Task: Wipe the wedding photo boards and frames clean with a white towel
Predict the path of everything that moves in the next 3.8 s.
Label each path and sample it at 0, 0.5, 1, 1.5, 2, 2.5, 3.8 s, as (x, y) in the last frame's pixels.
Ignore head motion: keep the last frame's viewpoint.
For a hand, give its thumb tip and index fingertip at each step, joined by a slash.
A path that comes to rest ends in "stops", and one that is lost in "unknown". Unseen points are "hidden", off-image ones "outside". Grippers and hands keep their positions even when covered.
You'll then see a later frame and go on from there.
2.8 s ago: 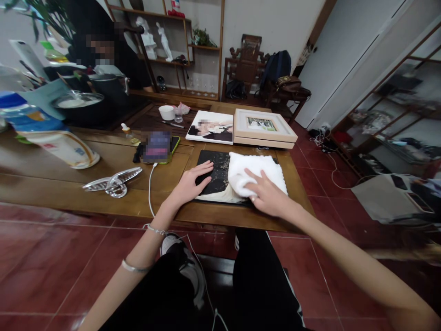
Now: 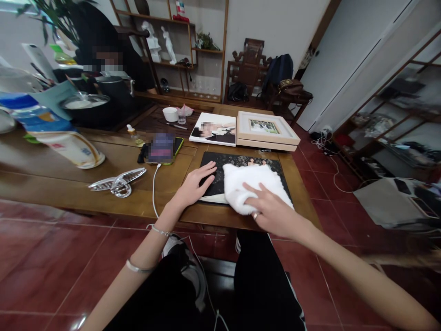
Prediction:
white towel: (255, 188) (223, 153) (272, 159) (287, 199) (276, 164) (283, 192) (271, 194)
right hand: (257, 211)/(239, 207) (214, 162)/(204, 162) (267, 168)/(258, 169) (293, 228)/(278, 227) (278, 176)/(267, 178) (291, 219)/(277, 220) (279, 223)/(262, 221)

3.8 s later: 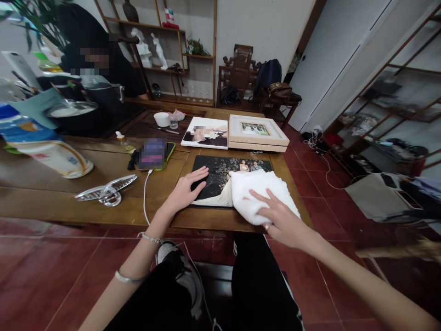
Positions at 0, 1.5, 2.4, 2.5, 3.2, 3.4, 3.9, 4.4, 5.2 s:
white towel: (262, 195) (249, 166) (238, 159) (237, 162) (240, 178) (235, 159) (240, 197) (243, 162) (242, 176)
right hand: (271, 223)/(254, 221) (243, 181)/(231, 177) (230, 170)/(220, 166) (228, 174)/(219, 169) (237, 196)/(223, 193) (229, 173)/(217, 170) (242, 223)/(221, 219) (233, 174)/(223, 169) (241, 194)/(228, 194)

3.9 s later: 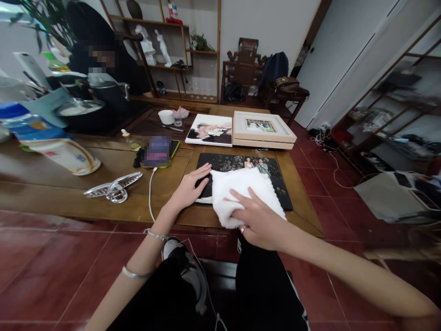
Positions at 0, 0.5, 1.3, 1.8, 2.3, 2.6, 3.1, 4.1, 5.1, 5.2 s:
white towel: (245, 196) (248, 159) (248, 174) (218, 154) (270, 157) (276, 175) (277, 180) (282, 203) (281, 201) (281, 206)
right hand: (247, 223)/(226, 218) (238, 172)/(227, 166) (247, 192)/(233, 192) (209, 163)/(201, 165) (268, 167)/(259, 169) (282, 193)/(271, 197) (287, 193)/(281, 198) (302, 233)/(281, 229) (290, 229)/(276, 230) (293, 236)/(279, 239)

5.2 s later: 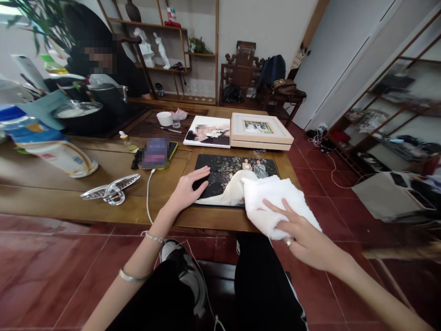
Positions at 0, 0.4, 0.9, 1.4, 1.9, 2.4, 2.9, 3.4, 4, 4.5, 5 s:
white towel: (278, 207) (270, 171) (276, 190) (270, 182) (265, 165) (263, 197) (259, 162) (256, 199) (249, 164) (250, 195) (248, 159)
right hand: (290, 237)/(276, 240) (273, 183)/(265, 187) (283, 215)/(272, 217) (274, 200)/(263, 202) (264, 176)/(255, 180) (275, 224)/(258, 226) (256, 169)/(249, 173) (271, 226)/(250, 227) (247, 176)/(235, 178) (262, 217)/(241, 221) (248, 164)/(238, 167)

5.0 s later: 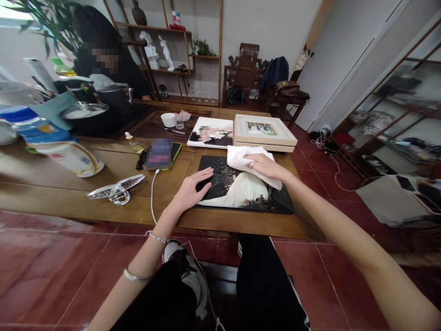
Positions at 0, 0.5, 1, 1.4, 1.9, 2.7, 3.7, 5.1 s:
white towel: (252, 161) (254, 207) (244, 160) (245, 205) (243, 163) (279, 172) (248, 173) (272, 200)
right hand: (252, 166)/(242, 168) (265, 231)/(242, 237) (242, 169)/(233, 173) (256, 234)/(230, 238) (237, 169)/(227, 172) (274, 177)/(263, 178) (241, 180)/(232, 184) (281, 222)/(275, 230)

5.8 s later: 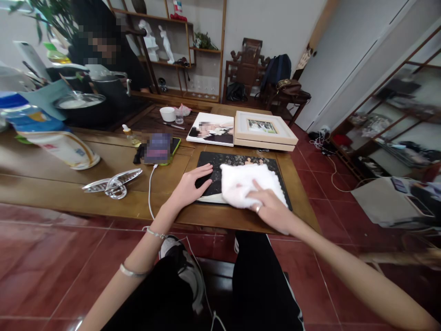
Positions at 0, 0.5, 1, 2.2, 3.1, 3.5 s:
white towel: (252, 186) (257, 161) (249, 198) (271, 192) (267, 198) (258, 163)
right hand: (254, 204)/(241, 208) (252, 164)/(244, 166) (257, 223)/(235, 223) (280, 206)/(283, 212) (276, 214)/(275, 221) (255, 168)/(250, 171)

